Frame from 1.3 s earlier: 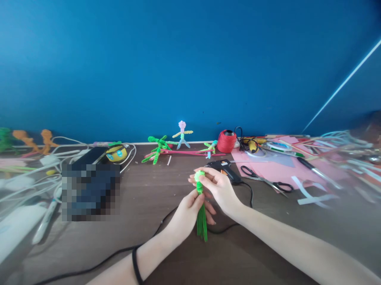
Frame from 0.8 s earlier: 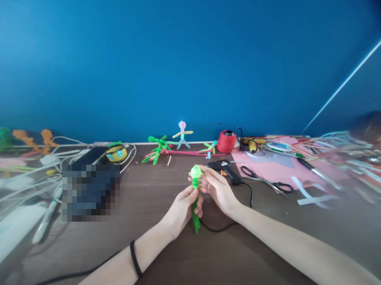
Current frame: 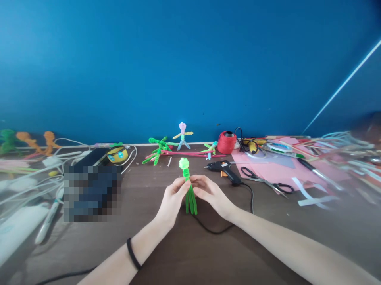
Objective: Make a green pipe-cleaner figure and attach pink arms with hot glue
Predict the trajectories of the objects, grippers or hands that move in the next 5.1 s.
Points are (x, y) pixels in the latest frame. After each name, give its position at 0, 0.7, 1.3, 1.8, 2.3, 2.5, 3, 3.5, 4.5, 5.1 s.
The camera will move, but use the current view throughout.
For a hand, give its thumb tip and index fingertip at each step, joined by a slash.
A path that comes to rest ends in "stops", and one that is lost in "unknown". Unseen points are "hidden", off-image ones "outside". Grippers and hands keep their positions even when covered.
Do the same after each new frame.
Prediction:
green pipe-cleaner figure with pale head: (188, 185) (182, 183) (180, 181) (178, 182) (178, 184) (176, 185) (168, 183) (166, 183) (170, 184) (175, 183)
long pink pipe cleaner: (188, 154) (188, 154) (188, 154) (188, 154) (188, 154) (188, 154) (181, 153) (185, 134) (206, 186) (208, 184)
left hand: (192, 183)/(195, 180) (187, 178)/(191, 179) (185, 176)/(188, 175) (183, 177)/(186, 175) (183, 179)/(185, 178) (182, 179)/(184, 178) (173, 176)/(174, 175) (171, 175)/(173, 175) (171, 178)/(177, 179) (175, 177)/(180, 181)
right hand: (194, 190)/(190, 181) (187, 200)/(195, 208) (187, 199)/(189, 207) (187, 198)/(189, 208) (187, 203)/(192, 209) (186, 202)/(193, 211) (182, 156)/(177, 159) (176, 130)/(177, 131) (184, 182)/(185, 188) (187, 181)/(186, 189)

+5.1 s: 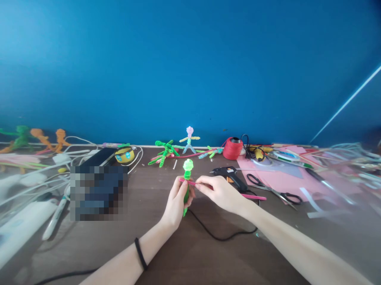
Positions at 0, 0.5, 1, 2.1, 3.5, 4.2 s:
green pipe-cleaner figure with pale head: (187, 187) (183, 186) (185, 186) (168, 174) (169, 167) (169, 167)
long pink pipe cleaner: (222, 190) (225, 184) (225, 188) (224, 182) (184, 176) (182, 176)
black-handled scissors: (273, 191) (273, 191) (273, 191) (273, 191) (269, 186) (247, 168)
left hand: (188, 181)/(191, 185) (185, 179)/(183, 185) (185, 180)/(187, 178) (170, 172)/(166, 165) (184, 177)/(189, 180) (190, 173)/(194, 176)
right hand: (199, 186)/(197, 193) (208, 181)/(205, 185) (208, 186)/(210, 193) (219, 183)/(210, 186) (258, 175)/(250, 174) (249, 148)/(242, 146)

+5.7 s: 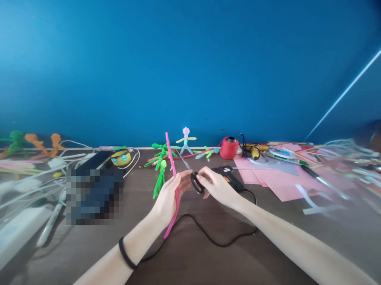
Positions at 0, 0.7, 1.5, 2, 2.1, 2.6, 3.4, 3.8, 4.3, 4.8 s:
long pink pipe cleaner: (177, 186) (166, 180) (170, 179) (170, 180) (170, 180) (172, 183) (163, 196) (165, 196) (157, 218) (169, 203)
black-handled scissors: (198, 181) (202, 169) (197, 179) (197, 179) (197, 179) (195, 183) (194, 188) (195, 188) (196, 184) (200, 176)
left hand: (183, 174)/(192, 172) (173, 169)/(178, 168) (177, 175)/(181, 179) (178, 178)/(182, 183) (178, 178)/(182, 183) (180, 175)/(181, 181) (181, 179)/(181, 185) (183, 179)/(182, 186) (182, 179)/(181, 184) (173, 172)/(175, 168)
right hand: (198, 177)/(199, 180) (200, 181)/(201, 175) (194, 192)/(202, 185) (194, 192)/(202, 186) (194, 192)/(203, 186) (191, 196)/(201, 189) (192, 202)/(199, 194) (192, 200)/(200, 194) (193, 198)/(201, 194) (198, 184)/(204, 184)

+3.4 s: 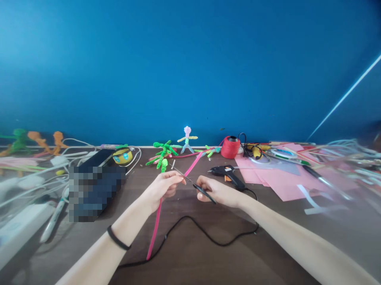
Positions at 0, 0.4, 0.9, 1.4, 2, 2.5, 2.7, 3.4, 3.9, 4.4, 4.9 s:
long pink pipe cleaner: (166, 194) (167, 194) (159, 216) (171, 201) (188, 172) (195, 153) (201, 151) stops
short pink pipe-cleaner piece: hidden hidden hidden hidden hidden hidden hidden (181, 155) (196, 167) (190, 174) (193, 175)
black-handled scissors: (196, 186) (196, 187) (197, 183) (202, 175) (202, 172) (217, 151) (218, 147) (214, 189) (209, 193) stops
left hand: (183, 177)/(183, 184) (185, 178)/(184, 185) (184, 177)/(183, 183) (175, 170)/(177, 167) (174, 165)/(172, 165) (172, 161)/(176, 162) (177, 158)/(179, 158) (180, 158)/(181, 159) (194, 170)/(192, 171) (193, 174)/(193, 177) (194, 174)/(192, 177)
right hand: (194, 200)/(200, 193) (194, 199)/(202, 193) (195, 196)/(203, 192) (199, 182)/(206, 183) (202, 181)/(208, 176) (218, 155)/(219, 153) (219, 151)/(218, 145) (220, 198)/(229, 192) (202, 166)/(196, 157) (197, 172)/(194, 171) (199, 174)/(196, 174)

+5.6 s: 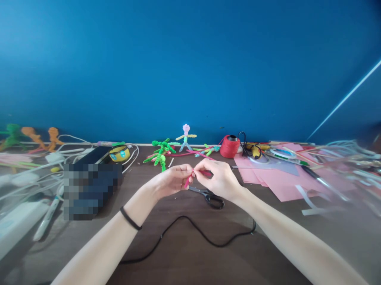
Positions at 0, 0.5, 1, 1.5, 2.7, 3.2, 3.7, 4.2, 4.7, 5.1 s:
green pipe-cleaner figure with pale head: (163, 165) (163, 165) (163, 165) (163, 165) (177, 164) (177, 167) (172, 167) (180, 171) (183, 171) (183, 170)
short pink pipe-cleaner piece: (192, 174) (189, 167) (192, 173) (192, 173) (202, 175) stops
black hot glue gun: (229, 168) (229, 168) (229, 168) (229, 168) (228, 172) (223, 167) (211, 159) (211, 162) (207, 165) (207, 167)
left hand: (195, 173)/(191, 176) (190, 168)/(187, 172) (192, 172)/(191, 177) (190, 172)/(184, 178) (177, 167)/(175, 171) (180, 169)/(181, 162) (174, 163)/(177, 166) (184, 168)/(184, 171) (187, 169)/(187, 172) (184, 168)/(188, 171)
right hand: (196, 172)/(196, 175) (195, 168)/(194, 170) (192, 175)/(195, 177) (193, 177)/(197, 177) (226, 178)/(234, 177) (229, 173)/(230, 174) (213, 174)/(209, 170) (213, 176)/(209, 172) (206, 176)/(203, 176) (203, 176)/(202, 177)

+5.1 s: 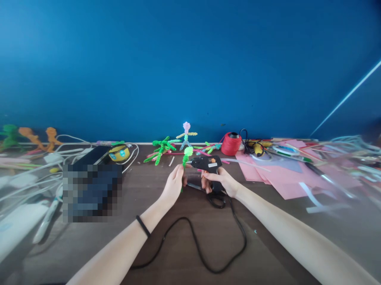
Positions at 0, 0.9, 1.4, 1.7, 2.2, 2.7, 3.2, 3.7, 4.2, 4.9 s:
black hot glue gun: (209, 165) (209, 167) (209, 167) (209, 166) (209, 166) (209, 166) (209, 166) (210, 166) (210, 165) (220, 158)
left hand: (185, 167)/(189, 170) (192, 170)/(192, 171) (192, 170)/(193, 172) (192, 169)/(194, 172) (192, 170)/(194, 173) (193, 171)/(194, 173) (192, 171)/(194, 173) (192, 170)/(194, 173) (192, 170)/(193, 174) (188, 169)/(189, 175)
right hand: (204, 175)/(204, 176) (202, 175)/(202, 182) (202, 174)/(204, 187) (202, 173)/(205, 187) (201, 174)/(205, 187) (201, 174)/(206, 187) (201, 173)/(206, 186) (202, 174)/(206, 186) (204, 171)/(204, 180) (217, 157)/(217, 164)

